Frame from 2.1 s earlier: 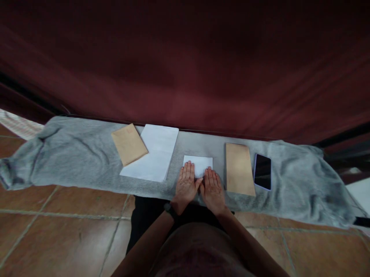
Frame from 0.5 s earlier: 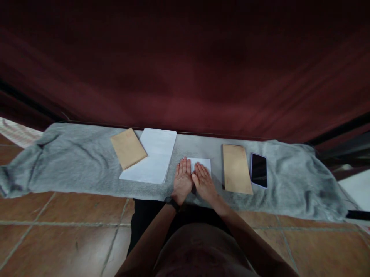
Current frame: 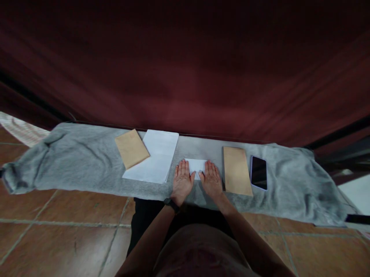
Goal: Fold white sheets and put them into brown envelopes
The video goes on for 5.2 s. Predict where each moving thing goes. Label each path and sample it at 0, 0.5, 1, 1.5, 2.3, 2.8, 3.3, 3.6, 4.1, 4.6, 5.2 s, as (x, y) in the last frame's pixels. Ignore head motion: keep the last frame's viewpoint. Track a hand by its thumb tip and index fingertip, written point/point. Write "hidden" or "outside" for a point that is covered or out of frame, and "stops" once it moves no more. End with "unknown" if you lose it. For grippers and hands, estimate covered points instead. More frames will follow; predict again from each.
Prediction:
left hand: (193, 173)/(187, 162) (193, 181)/(190, 169) (193, 185)/(190, 172) (192, 187)/(190, 174) (182, 184)/(192, 176) (184, 179)/(191, 176) (186, 166)/(188, 167) (186, 173)/(184, 164) (183, 172)/(184, 162) (201, 179)/(195, 167) (196, 178)/(193, 165)
right hand: (201, 174)/(206, 163) (202, 175)/(208, 163) (203, 180)/(208, 169) (200, 186)/(206, 173) (203, 190)/(211, 177) (205, 188)/(210, 176) unknown

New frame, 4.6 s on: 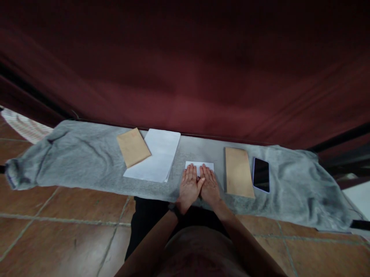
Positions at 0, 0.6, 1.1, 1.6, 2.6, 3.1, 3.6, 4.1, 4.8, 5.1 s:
left hand: (202, 180)/(197, 168) (197, 178)/(195, 165) (203, 185)/(204, 171) (200, 184)/(203, 171) (196, 174)/(190, 163) (196, 176)/(192, 163) (197, 180)/(197, 168) (191, 185)/(195, 174) (182, 168)/(184, 170) (186, 174)/(183, 164)
right hand: (203, 182)/(201, 168) (205, 179)/(210, 167) (208, 179)/(212, 168) (200, 178)/(200, 168) (205, 174)/(211, 164) (202, 179)/(205, 168) (199, 184)/(205, 171) (203, 184)/(208, 171) (211, 177)/(209, 176) (213, 170)/(210, 171)

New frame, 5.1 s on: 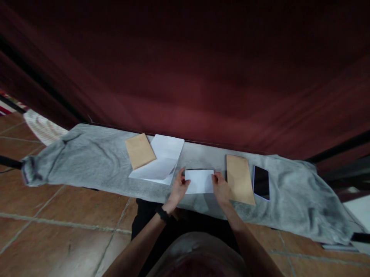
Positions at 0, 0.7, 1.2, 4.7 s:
left hand: (189, 177)/(186, 168) (196, 186)/(195, 174) (193, 196)/(190, 181) (139, 160)/(135, 158)
right hand: (214, 174)/(212, 176) (201, 185)/(202, 174) (204, 186)/(209, 174) (194, 192)/(194, 181)

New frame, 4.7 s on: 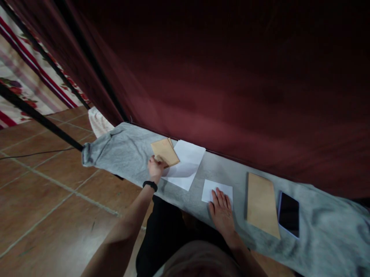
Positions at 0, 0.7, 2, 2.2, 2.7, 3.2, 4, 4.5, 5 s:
brown envelope: (165, 152) (165, 154) (205, 199) (210, 206) (213, 207) (215, 205) (216, 212) (217, 212) (219, 217)
left hand: (165, 161)/(162, 159) (169, 168)/(171, 168) (203, 225)/(217, 195) (209, 229)/(225, 198) (212, 223)/(230, 202) (208, 221)/(222, 197) (211, 228)/(223, 203) (208, 227)/(224, 208) (204, 227)/(222, 209)
right hand: (211, 204)/(212, 192) (211, 204)/(212, 192) (222, 207)/(215, 199) (229, 213)/(220, 204) (228, 212)/(222, 207) (232, 209)/(228, 203) (235, 217)/(227, 212) (204, 216)/(217, 198) (196, 213)/(191, 203)

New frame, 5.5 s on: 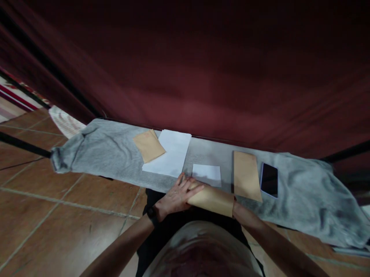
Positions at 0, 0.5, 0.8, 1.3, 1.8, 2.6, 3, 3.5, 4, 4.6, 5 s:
folded white sheet: (206, 175) (206, 175) (206, 175) (208, 173) (216, 167) (214, 173) (215, 177) (208, 180) (209, 178) (211, 176) hidden
brown envelope: (207, 197) (198, 192) (197, 190) (181, 188) (177, 188) (178, 188) (178, 188) (182, 190) (183, 189) (184, 185) (203, 158)
left hand: (192, 206)/(204, 187) (194, 201)/(205, 183) (194, 199)/(201, 179) (179, 197)/(180, 177) (176, 198)/(176, 177) (177, 197)/(177, 176) (178, 197)/(178, 176) (182, 200)/(184, 178) (185, 200)/(186, 178) (186, 194)/(189, 174) (191, 176)/(182, 160)

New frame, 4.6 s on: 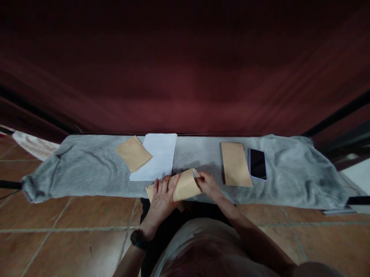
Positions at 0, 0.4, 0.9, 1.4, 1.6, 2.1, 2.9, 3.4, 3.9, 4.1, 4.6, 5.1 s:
brown envelope: (175, 188) (190, 157) (194, 159) (193, 161) stops
left hand: (178, 196)/(177, 176) (180, 177)/(168, 163) (196, 175)/(192, 170) unknown
right hand: (196, 179)/(195, 178) (205, 173)/(203, 171) (206, 174)/(206, 173) (207, 179)/(207, 177) (206, 180)/(202, 174) (203, 180)/(200, 175) (201, 179)/(197, 174) (203, 180)/(200, 176) (206, 178)/(201, 175) (206, 175)/(200, 172) (193, 160)/(189, 153) (193, 166)/(190, 157)

